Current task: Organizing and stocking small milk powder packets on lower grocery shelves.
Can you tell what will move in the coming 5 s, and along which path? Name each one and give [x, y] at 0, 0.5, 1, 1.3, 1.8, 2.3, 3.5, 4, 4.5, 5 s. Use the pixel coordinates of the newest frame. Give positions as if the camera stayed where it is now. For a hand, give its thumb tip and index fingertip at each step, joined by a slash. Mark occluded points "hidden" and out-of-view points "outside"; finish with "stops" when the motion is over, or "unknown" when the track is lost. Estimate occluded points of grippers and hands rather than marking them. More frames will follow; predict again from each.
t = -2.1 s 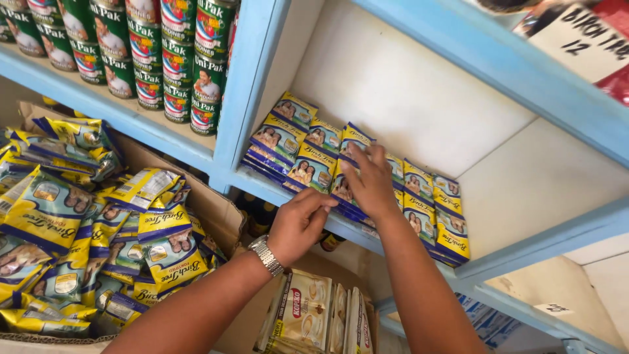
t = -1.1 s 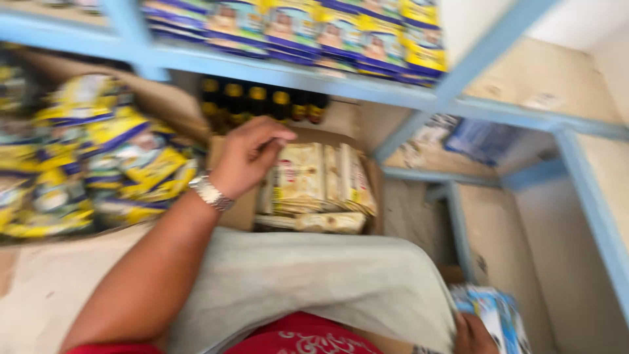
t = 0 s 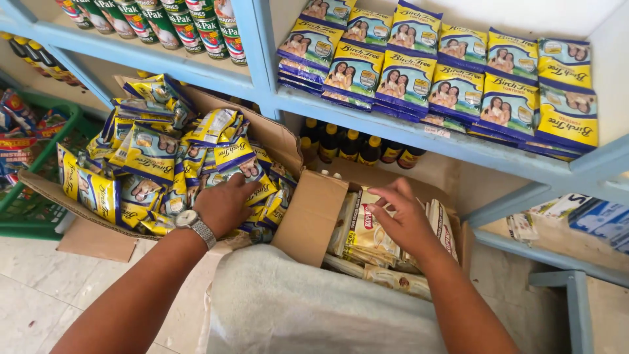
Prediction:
yellow and blue Birch Tree twin milk powder packet: hidden [238, 170] [249, 124] [396, 155] [427, 170] [416, 164] [389, 149] [407, 166] [408, 167] [427, 165]
left hand: [249, 210]/[258, 187] [234, 187]/[242, 177] [243, 134]/[246, 125] [382, 155]/[388, 147] [396, 149]/[402, 138] [409, 165]/[407, 157] [384, 154]/[384, 148] [400, 165]/[400, 161] [401, 167]/[403, 161] [410, 167]/[413, 162]

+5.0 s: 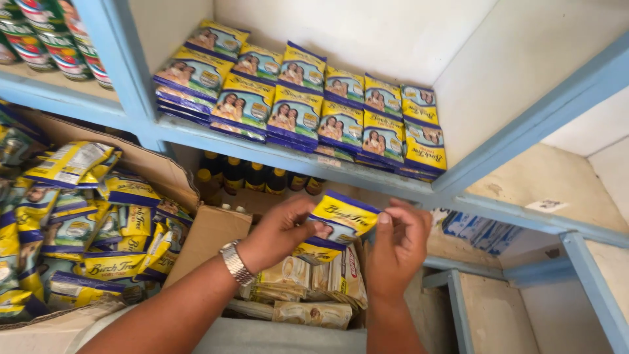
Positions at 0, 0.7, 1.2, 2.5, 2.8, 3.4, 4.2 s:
yellow and blue Birch Tree twin milk powder packet: [335, 228] [310, 242] [312, 239] [294, 245] [275, 237] [346, 218] [360, 218]
left hand: [322, 228]/[324, 222] [297, 242]/[304, 232] [298, 240]/[305, 231] [296, 218]/[299, 220] [263, 189]/[278, 199] [302, 229]/[312, 214] [313, 245]/[316, 241]
right hand: [380, 218]/[385, 214] [397, 340]/[389, 333] [430, 310]/[423, 307] [312, 235]/[311, 219] [288, 250]/[286, 234] [358, 215]/[357, 202] [379, 214]/[373, 202]

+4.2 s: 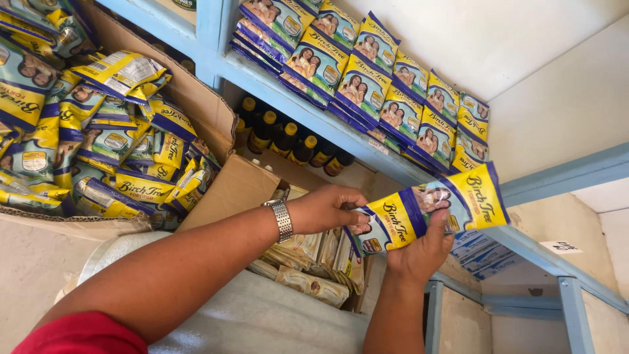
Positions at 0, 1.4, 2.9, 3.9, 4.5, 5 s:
yellow and blue Birch Tree twin milk powder packet: [421, 209] [382, 213] [401, 197] [354, 17] [349, 33] [342, 53]
left hand: [364, 221]/[366, 218] [377, 208]/[366, 207] [356, 227]/[389, 216] [309, 69]/[324, 41] [316, 61]/[327, 44] [311, 69]/[328, 51]
right hand: [444, 212]/[438, 199] [424, 215]/[397, 198] [429, 202]/[436, 180] [377, 28]/outside [369, 32]/[366, 13] [366, 38]/[360, 26]

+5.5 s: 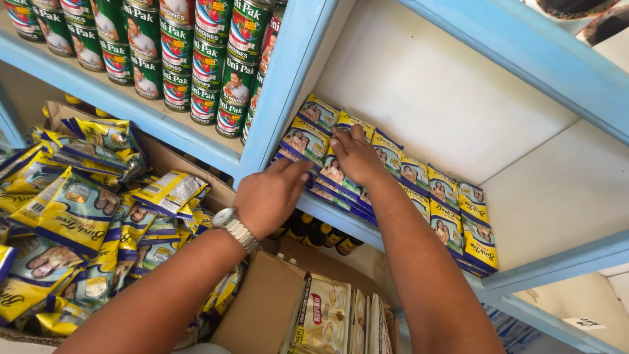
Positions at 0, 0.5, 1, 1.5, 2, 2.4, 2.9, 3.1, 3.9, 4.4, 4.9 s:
yellow and blue Birch Tree twin milk powder packet: [201, 220] [201, 220] [216, 232] [227, 241] [368, 296] [370, 321] [373, 299] [368, 287] [368, 308] [370, 313] [377, 315]
left hand: [304, 178]/[308, 167] [174, 232]/[182, 225] [211, 253]/[223, 244] [212, 235]/[218, 229] [363, 275]/[364, 273] [363, 294]/[366, 282] [362, 278]/[364, 272] [362, 279]/[361, 241] [369, 301]/[368, 290] [372, 299]/[367, 298] [376, 305]/[368, 303]
right hand: [335, 140]/[335, 129] [350, 166]/[345, 155] [366, 303]/[365, 295] [402, 337]/[400, 329] [371, 314]/[371, 302] [378, 302]/[372, 298] [379, 315]/[378, 306] [365, 322]/[359, 303] [388, 301]/[384, 294] [393, 297]/[384, 305] [397, 296]/[382, 295]

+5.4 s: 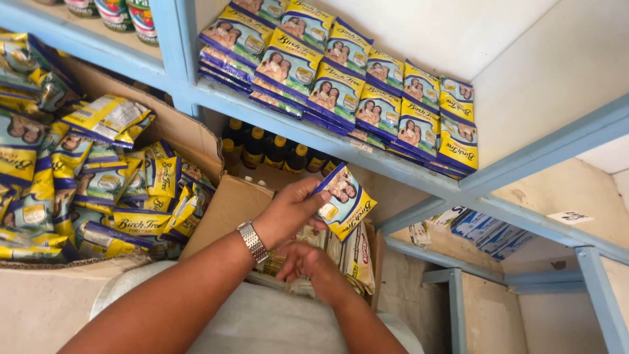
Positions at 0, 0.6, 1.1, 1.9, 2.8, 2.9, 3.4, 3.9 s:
yellow and blue Birch Tree twin milk powder packet: [344, 202] [371, 227] [350, 212] [331, 247] [333, 234] [339, 231] [327, 219] [324, 224]
left hand: [325, 194]/[333, 194] [327, 223]/[332, 202] [333, 220]/[338, 214] [333, 221]/[333, 220] [331, 207]/[333, 204] [335, 215]/[338, 208] [326, 204]/[326, 200] [324, 196]/[325, 194]
right hand: [321, 254]/[287, 253] [369, 238]/[377, 214] [356, 226]/[351, 215] [350, 226]/[347, 226] [366, 220]/[346, 215] [378, 219]/[359, 213] [325, 247]/[322, 233] [323, 254]/[318, 236]

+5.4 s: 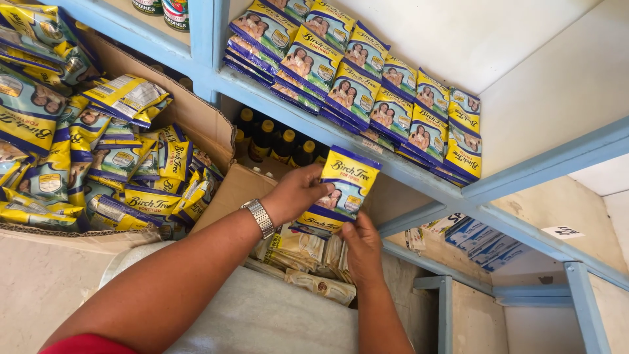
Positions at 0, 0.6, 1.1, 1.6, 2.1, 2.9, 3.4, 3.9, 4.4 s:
yellow and blue Birch Tree twin milk powder packet: [340, 195] [351, 209] [356, 212] [352, 216] [346, 226] [344, 195] [331, 173] [371, 110] [338, 96]
left hand: [332, 187]/[334, 184] [341, 210]/[344, 204] [343, 218]/[347, 210] [343, 222]/[347, 212] [346, 221]/[348, 216] [347, 184]/[349, 182] [326, 156]/[334, 154] [327, 162]/[334, 142] [293, 130]/[292, 108]
right hand: [346, 223]/[342, 209] [357, 222]/[356, 212] [362, 223]/[364, 213] [352, 226]/[356, 218] [354, 230]/[357, 216] [396, 174]/[379, 169] [350, 188]/[347, 183] [405, 101]/[405, 103] [374, 89]/[375, 93]

